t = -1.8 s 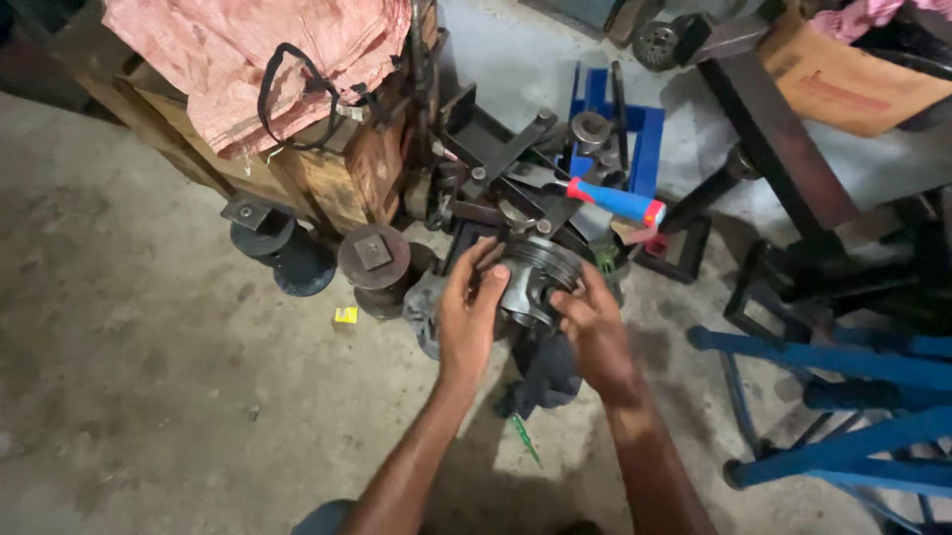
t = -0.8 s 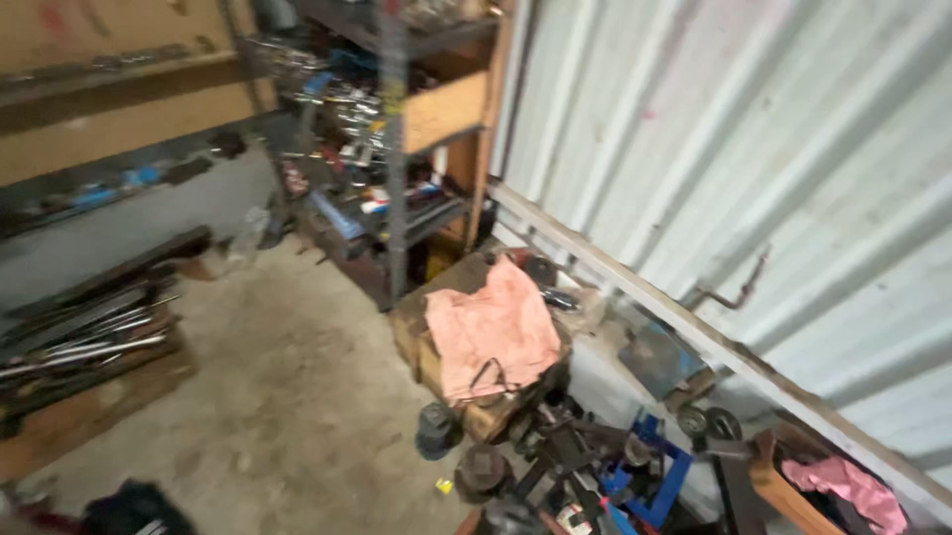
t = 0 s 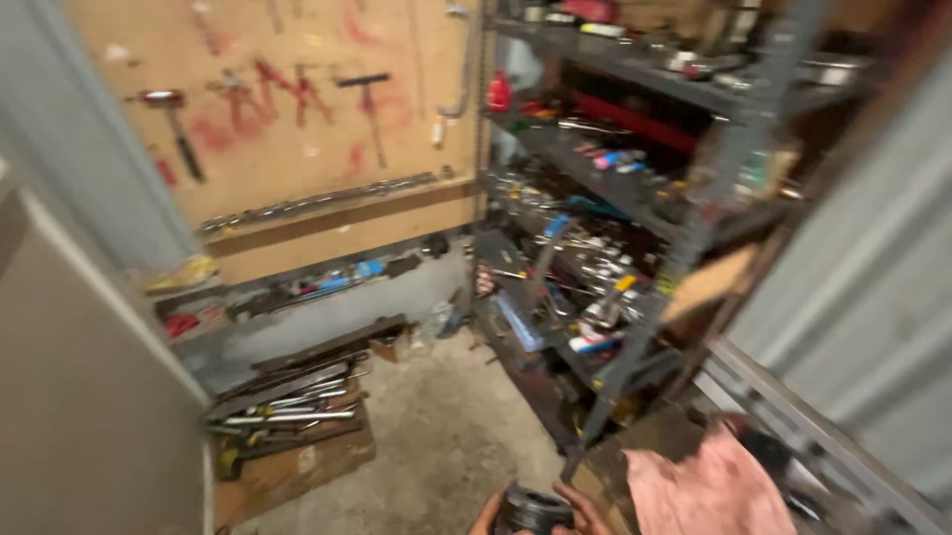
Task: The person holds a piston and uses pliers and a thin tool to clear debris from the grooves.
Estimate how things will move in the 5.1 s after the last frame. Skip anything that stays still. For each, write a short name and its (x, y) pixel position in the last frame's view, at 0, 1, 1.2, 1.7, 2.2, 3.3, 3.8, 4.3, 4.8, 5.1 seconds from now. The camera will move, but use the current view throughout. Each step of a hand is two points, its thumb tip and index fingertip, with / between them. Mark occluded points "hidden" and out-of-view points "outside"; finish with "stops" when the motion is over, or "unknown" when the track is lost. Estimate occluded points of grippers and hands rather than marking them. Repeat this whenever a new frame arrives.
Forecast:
gray metal piston: (535, 514) (418, 308) (383, 272) (339, 214) (327, 202) (314, 215) (313, 345) (467, 465) outside outside
red-handled circlip pliers: (308, 94) (308, 94) (308, 94) (308, 94) (341, 99) (374, 148) (292, 315) (412, 417) outside outside
left hand: (539, 521)/(529, 470) (411, 296)/(405, 289) (377, 265)/(373, 261) (325, 205)/(325, 209) (313, 192)/(311, 203) (301, 207)/(289, 220) (312, 339)/(275, 377) (481, 462)/(457, 532) outside outside
right hand: (549, 520)/(544, 477) (433, 307)/(433, 291) (409, 270)/(409, 260) (354, 118)/(356, 112) (352, 105)/(355, 96) (370, 146)/(365, 143) (298, 279)/(272, 305) (406, 380)/(410, 433) outside outside

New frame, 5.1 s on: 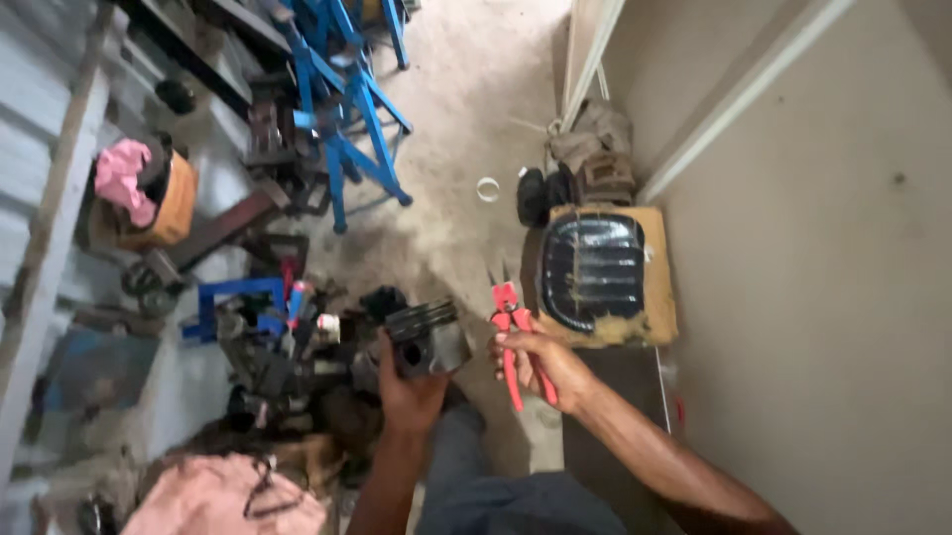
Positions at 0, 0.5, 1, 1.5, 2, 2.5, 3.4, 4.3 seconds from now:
gray metal piston: (428, 339) (342, 220) (247, 226) (125, 217) (163, 282) (161, 290) (141, 269) (141, 275)
red-handled circlip pliers: (516, 334) (360, 173) (224, 176) (131, 164) (160, 186) (194, 229) (181, 220) (185, 221)
left hand: (379, 336)/(406, 314) (304, 244)/(322, 224) (236, 261)/(231, 251) (96, 253)/(90, 236) (160, 307)/(141, 296) (146, 320)/(151, 315) (125, 296)/(129, 286) (131, 303)/(126, 298)
right hand: (498, 334)/(490, 320) (363, 196)/(356, 191) (258, 197)/(232, 194) (156, 200)/(120, 181) (168, 204)/(154, 207) (187, 231)/(188, 255) (177, 222)/(180, 245) (184, 223)/(189, 242)

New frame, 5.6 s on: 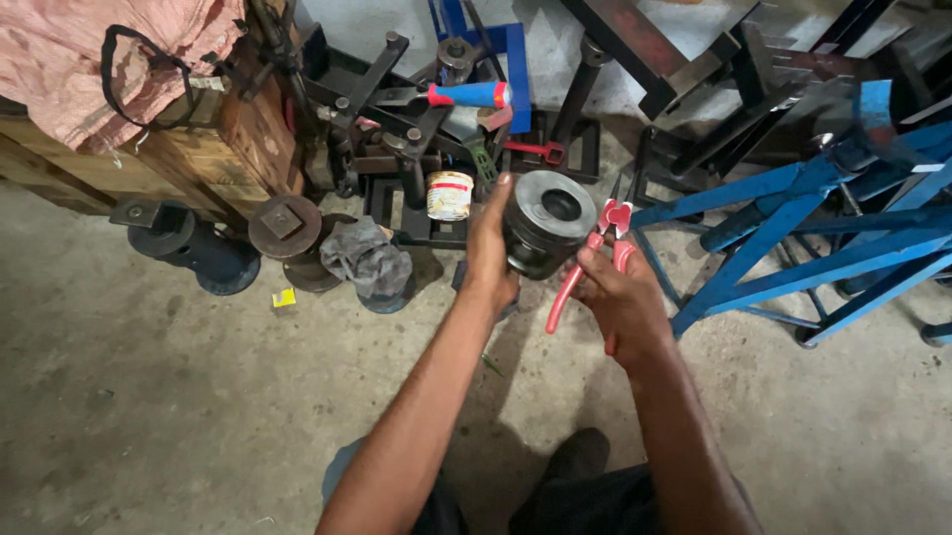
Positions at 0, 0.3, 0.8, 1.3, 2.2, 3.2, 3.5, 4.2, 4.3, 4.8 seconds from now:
gray metal piston: (547, 223) (551, 225) (530, 203) (527, 198) (526, 201) (528, 203) (533, 202) (528, 196) (531, 196) (540, 198)
red-handled circlip pliers: (602, 253) (606, 256) (552, 309) (526, 317) (538, 317) (541, 317) (547, 316) (534, 319) (534, 315) (543, 315)
left hand: (501, 181)/(531, 184) (505, 183)/(534, 187) (483, 174)/(515, 171) (478, 170)/(506, 170) (476, 174)/(504, 170) (478, 175)/(505, 171) (484, 176)/(510, 171) (479, 171)/(506, 165) (481, 171)/(510, 166) (493, 170)/(523, 169)
right hand: (589, 253)/(589, 239) (591, 250)/(592, 242) (553, 308)/(534, 280) (530, 314)/(502, 296) (543, 307)/(510, 300) (545, 303)/(519, 292) (550, 302)/(525, 291) (543, 310)/(515, 301) (545, 309)/(518, 299) (555, 305)/(519, 293)

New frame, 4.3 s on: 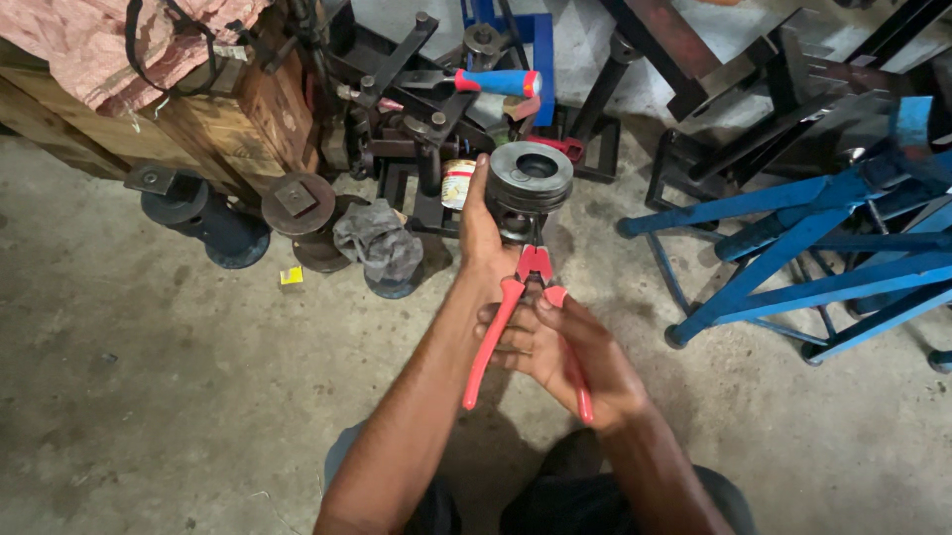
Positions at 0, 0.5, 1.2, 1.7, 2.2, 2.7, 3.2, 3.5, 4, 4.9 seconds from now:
gray metal piston: (528, 189) (537, 191) (544, 195) (550, 198) (554, 202) (557, 201) (557, 201) (558, 196) (547, 194) (547, 194)
red-handled circlip pliers: (533, 306) (541, 306) (558, 309) (562, 312) (565, 314) (569, 313) (570, 312) (573, 312) (564, 314) (572, 306)
left hand: (480, 161)/(509, 158) (492, 161)/(522, 161) (499, 164)/(523, 161) (508, 166)/(532, 162) (512, 168)/(536, 168) (513, 166)/(538, 164) (510, 180)/(529, 178) (509, 180)/(531, 175) (497, 169)/(519, 161) (503, 168)/(527, 162)
right hand: (544, 300)/(517, 290) (554, 296)/(517, 284) (566, 297)/(535, 284) (571, 296)/(533, 286) (573, 297)/(534, 290) (574, 296)/(543, 289) (576, 294)/(543, 291) (578, 294)/(543, 288) (567, 298)/(534, 292) (574, 289)/(542, 284)

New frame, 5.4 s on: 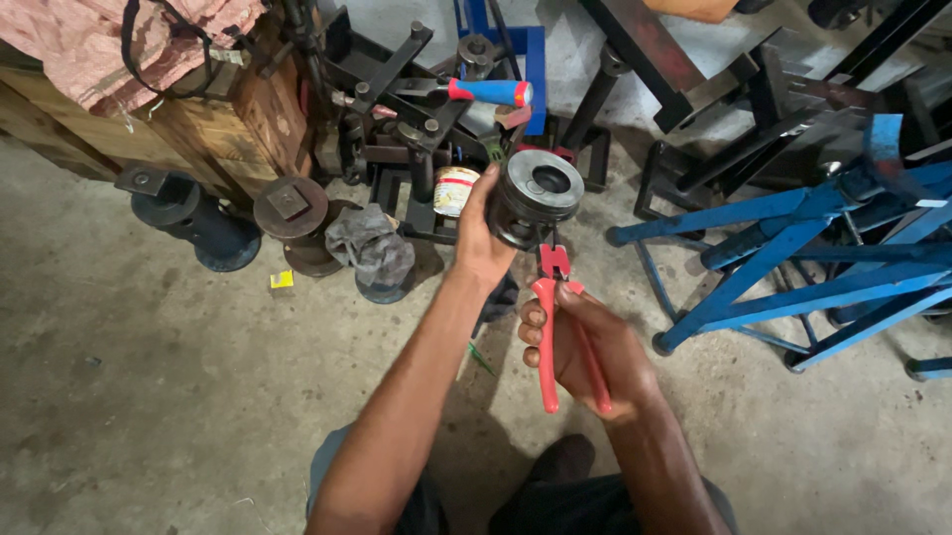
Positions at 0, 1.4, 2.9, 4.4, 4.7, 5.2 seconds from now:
gray metal piston: (535, 199) (539, 196) (530, 205) (515, 219) (516, 210) (507, 215)
red-handled circlip pliers: (562, 306) (575, 308) (572, 318) stops
left hand: (489, 169)/(515, 165) (498, 184)/(518, 164) (506, 206)/(510, 146) (502, 220)/(511, 166) (495, 214)/(506, 151) (494, 219)/(499, 163)
right hand: (564, 288)/(534, 285) (581, 285)/(543, 283) (582, 292)/(542, 293) (584, 294)/(549, 296) (575, 296)/(539, 297) (584, 293)/(547, 299)

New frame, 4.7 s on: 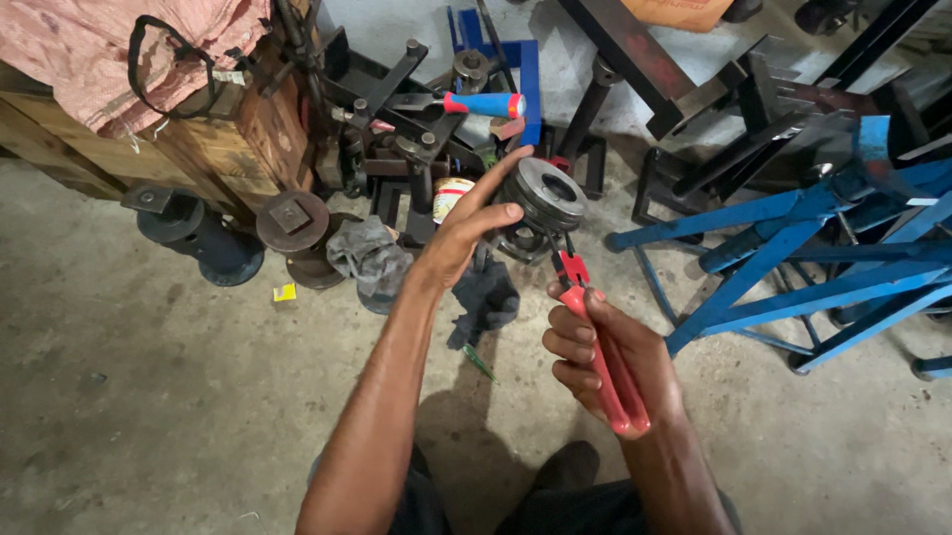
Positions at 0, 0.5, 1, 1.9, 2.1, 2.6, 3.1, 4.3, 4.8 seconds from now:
gray metal piston: (537, 210) (528, 215) (525, 215) (542, 215) (540, 214) (542, 215) (538, 220) (542, 241) (541, 260)
red-handled circlip pliers: (591, 321) (596, 322) (601, 319) (615, 318) (615, 318) (613, 318) (606, 318) (605, 333) (613, 332)
left hand: (516, 214)/(527, 152) (515, 219)/(520, 163) (516, 219)/(519, 167) (539, 215)/(531, 165) (540, 213)/(531, 164) (543, 218)/(528, 156) (541, 224)/(527, 168) (551, 249)/(532, 189) (557, 256)/(534, 207)
right hand: (596, 295)/(560, 296) (606, 293)/(568, 298) (607, 288)/(571, 294) (627, 286)/(590, 292) (626, 285)/(587, 292) (623, 287)/(585, 287) (621, 282)/(577, 283) (596, 273)/(588, 253) (583, 293)/(575, 250)

